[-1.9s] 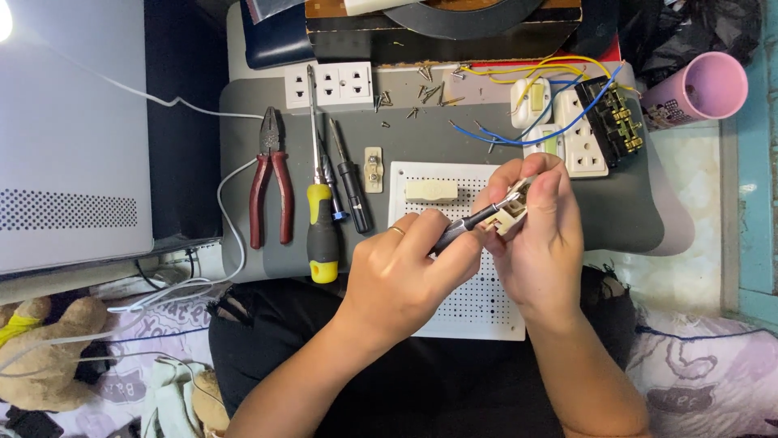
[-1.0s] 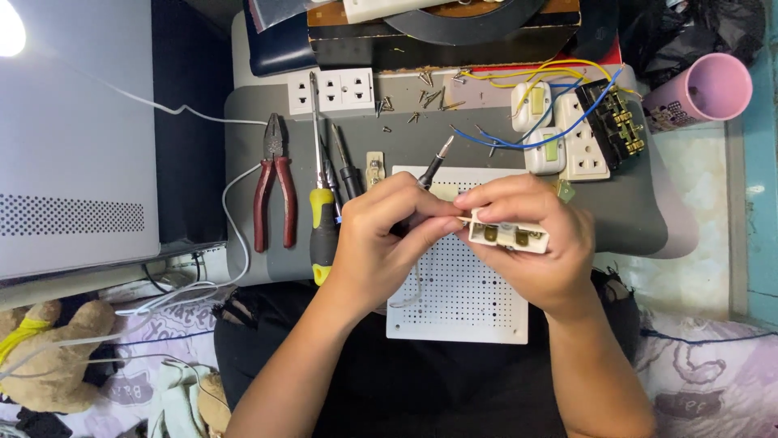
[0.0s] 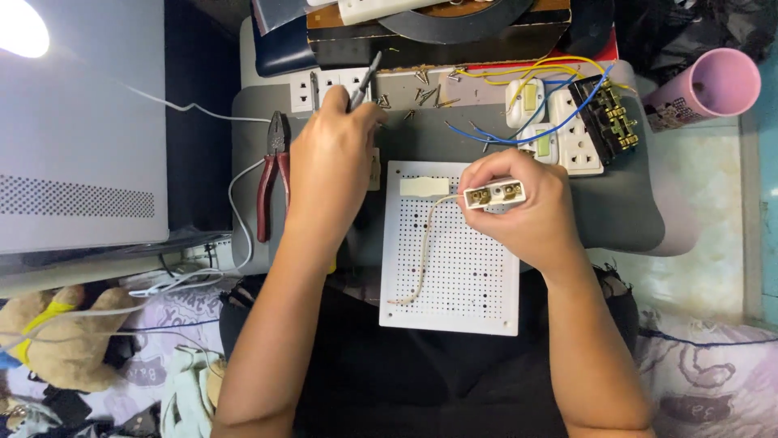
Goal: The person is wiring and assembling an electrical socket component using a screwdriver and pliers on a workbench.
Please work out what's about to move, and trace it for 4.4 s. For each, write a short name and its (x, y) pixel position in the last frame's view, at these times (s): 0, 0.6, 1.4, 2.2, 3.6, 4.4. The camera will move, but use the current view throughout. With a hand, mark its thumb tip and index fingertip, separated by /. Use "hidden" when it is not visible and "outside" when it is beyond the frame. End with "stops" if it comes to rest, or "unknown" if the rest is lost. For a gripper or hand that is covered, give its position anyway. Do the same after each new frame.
white fuse holder with brass contacts: (495, 195) (493, 191) (473, 194) stops
black precision screwdriver with blue cap: (361, 90) (361, 107) (315, 103) (323, 108) (378, 166) (375, 167)
short beige wire: (424, 249) (428, 248) (409, 251) stops
left hand: (360, 127)/(375, 125) (368, 122)/(354, 94) (304, 90)/(289, 78) (315, 92)/(297, 80) (381, 159)/(361, 132) (376, 162)/(350, 133)
right hand: (460, 196)/(475, 189) (460, 196)/(474, 183) (435, 197)/(453, 186) (434, 197)/(454, 186) (430, 204)/(457, 186) (431, 209)/(460, 189)

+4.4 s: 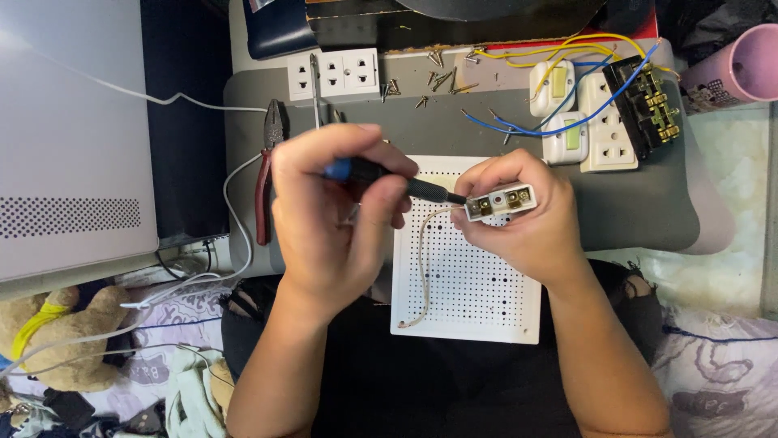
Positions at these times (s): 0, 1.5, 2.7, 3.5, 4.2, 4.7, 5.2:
white fuse holder with brass contacts: (501, 202) (491, 228) (491, 227) (496, 226) (496, 222) (519, 224) (511, 224)
black precision screwdriver with blue cap: (391, 181) (404, 211) hidden (400, 249) (370, 226) (337, 201) (389, 225)
short beige wire: (422, 265) (439, 309) (432, 310) (430, 331) (429, 314) (418, 261) (418, 261)
small terminal screw: hidden (462, 216) hidden (460, 209) (458, 205) (456, 203) (490, 222)
left hand: (392, 175)/(362, 143) (405, 208)/(400, 184) (429, 231)/(436, 212) (436, 243)/(457, 230) (429, 230)/(430, 210) (310, 193)/(259, 173) (378, 230)/(355, 194)
right hand: (447, 215)/(482, 195) (450, 266)/(435, 207) (448, 265)/(447, 222) (447, 263)/(439, 221) (449, 253)/(441, 187) (458, 217)/(482, 163) (459, 218)/(479, 168)

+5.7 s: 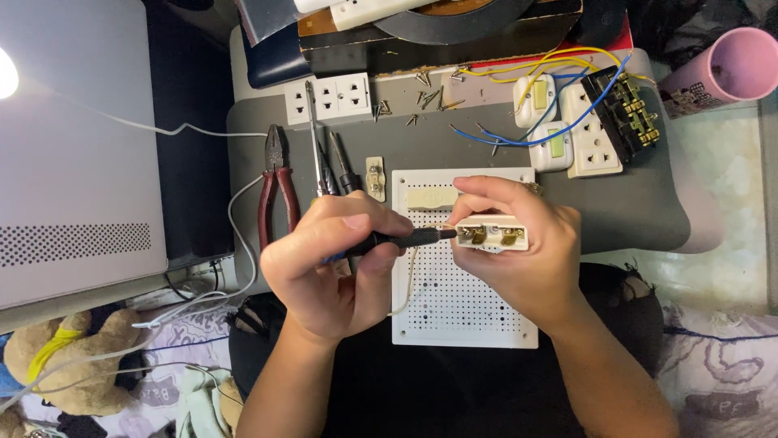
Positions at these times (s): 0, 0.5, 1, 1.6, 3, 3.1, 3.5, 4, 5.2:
white fuse holder with brass contacts: (492, 235) (489, 230) (485, 228) (482, 228) (480, 233) (477, 237) stops
black precision screwdriver with blue cap: (384, 241) (441, 239) (439, 241) (428, 254) hidden hidden hidden hidden (434, 248)
left hand: (381, 247)/(363, 222) (436, 264)/(427, 241) (418, 259)/(419, 255) (407, 268)/(414, 256) (402, 267)/(427, 255) (396, 279)/(436, 268) (435, 287)/(423, 256) (399, 275)/(431, 267) (394, 262)/(437, 263)
right hand: (454, 237)/(460, 186) (458, 237)/(458, 197) (455, 236)/(455, 196) (452, 235)/(449, 202) (454, 242)/(449, 217) (432, 242)/(447, 223) (450, 245)/(446, 220) (441, 245)/(447, 224) (433, 242)/(447, 220)

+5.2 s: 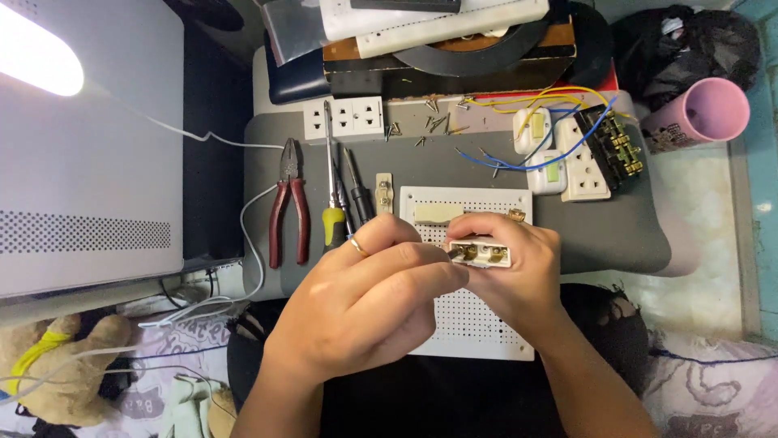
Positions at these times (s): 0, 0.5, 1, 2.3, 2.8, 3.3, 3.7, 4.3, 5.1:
white fuse holder with brass contacts: (480, 253) (478, 256) (475, 258) (487, 259) (488, 257) (490, 260) (499, 262) stops
black precision screwdriver with blue cap: (452, 254) (451, 252) (455, 253) (455, 255) (458, 254) (458, 257) (440, 258) (435, 260) (432, 264)
left hand: (416, 266)/(454, 268) (426, 263)/(434, 255) (435, 271)/(450, 260) (432, 272)/(432, 264) (427, 268)/(433, 273) (433, 279)/(441, 281) (433, 266)/(425, 265) (431, 264)/(419, 267) (435, 266)/(407, 278)
right hand: (439, 255)/(453, 236) (454, 253)/(454, 235) (435, 256)/(456, 233) (465, 254)/(466, 232) (468, 253)/(466, 230) (468, 258)/(466, 235) (476, 246)/(483, 229) (486, 253)/(485, 228) (482, 261)/(477, 231)

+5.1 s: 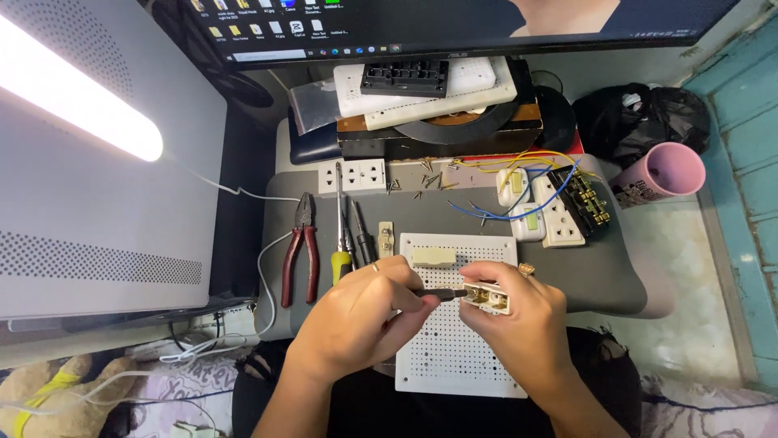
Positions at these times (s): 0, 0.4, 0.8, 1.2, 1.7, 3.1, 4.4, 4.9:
white fuse holder with brass contacts: (486, 297) (489, 297) (485, 298) (496, 298) (496, 310) (507, 284) (524, 280) (523, 277)
black precision screwdriver with blue cap: (425, 296) (423, 299) (428, 298) (424, 296) (420, 298) (421, 323) (430, 288) (449, 302)
short beige wire: hidden hidden hidden (448, 281) (448, 278) hidden (569, 361) (556, 360)
left hand: (429, 298)/(405, 307) (437, 314)/(408, 298) (435, 303)/(413, 307) (434, 308)/(410, 319) (426, 301)/(404, 317) (462, 298)/(463, 313) (415, 294)/(404, 299) (456, 321)/(440, 319)
right hand: (472, 300)/(467, 273) (469, 299)/(468, 271) (469, 304)/(464, 276) (480, 294)/(477, 269) (472, 291)/(479, 275) (504, 305)/(498, 282) (533, 256)/(513, 270) (547, 250)/(518, 262)

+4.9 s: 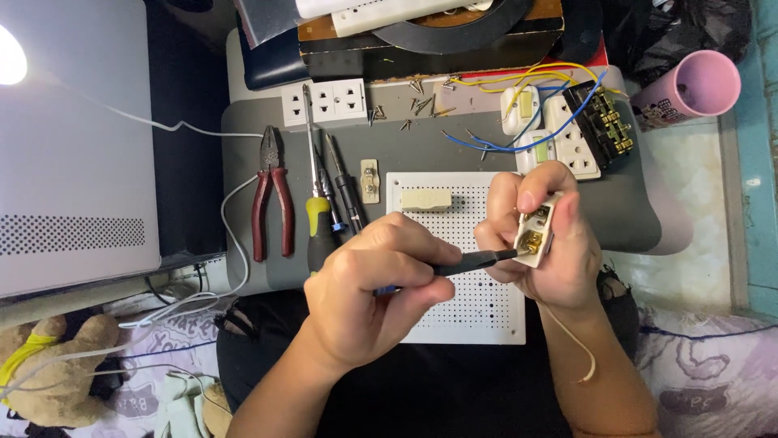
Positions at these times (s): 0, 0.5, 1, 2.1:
white fuse holder with brass contacts: (535, 232) (543, 262) hidden (539, 243)
black precision screwdriver with blue cap: (440, 269) (469, 277) (457, 271) (463, 260)
short beige wire: (571, 335) (532, 320) (535, 335) (561, 365)
left hand: (448, 295)/(428, 288) (463, 281)/(476, 278) (475, 273)/(474, 276) (467, 271)/(482, 252)
right hand: (570, 198)/(528, 212) (611, 310)/(570, 272) (582, 284)/(528, 263) (567, 226)/(513, 228)

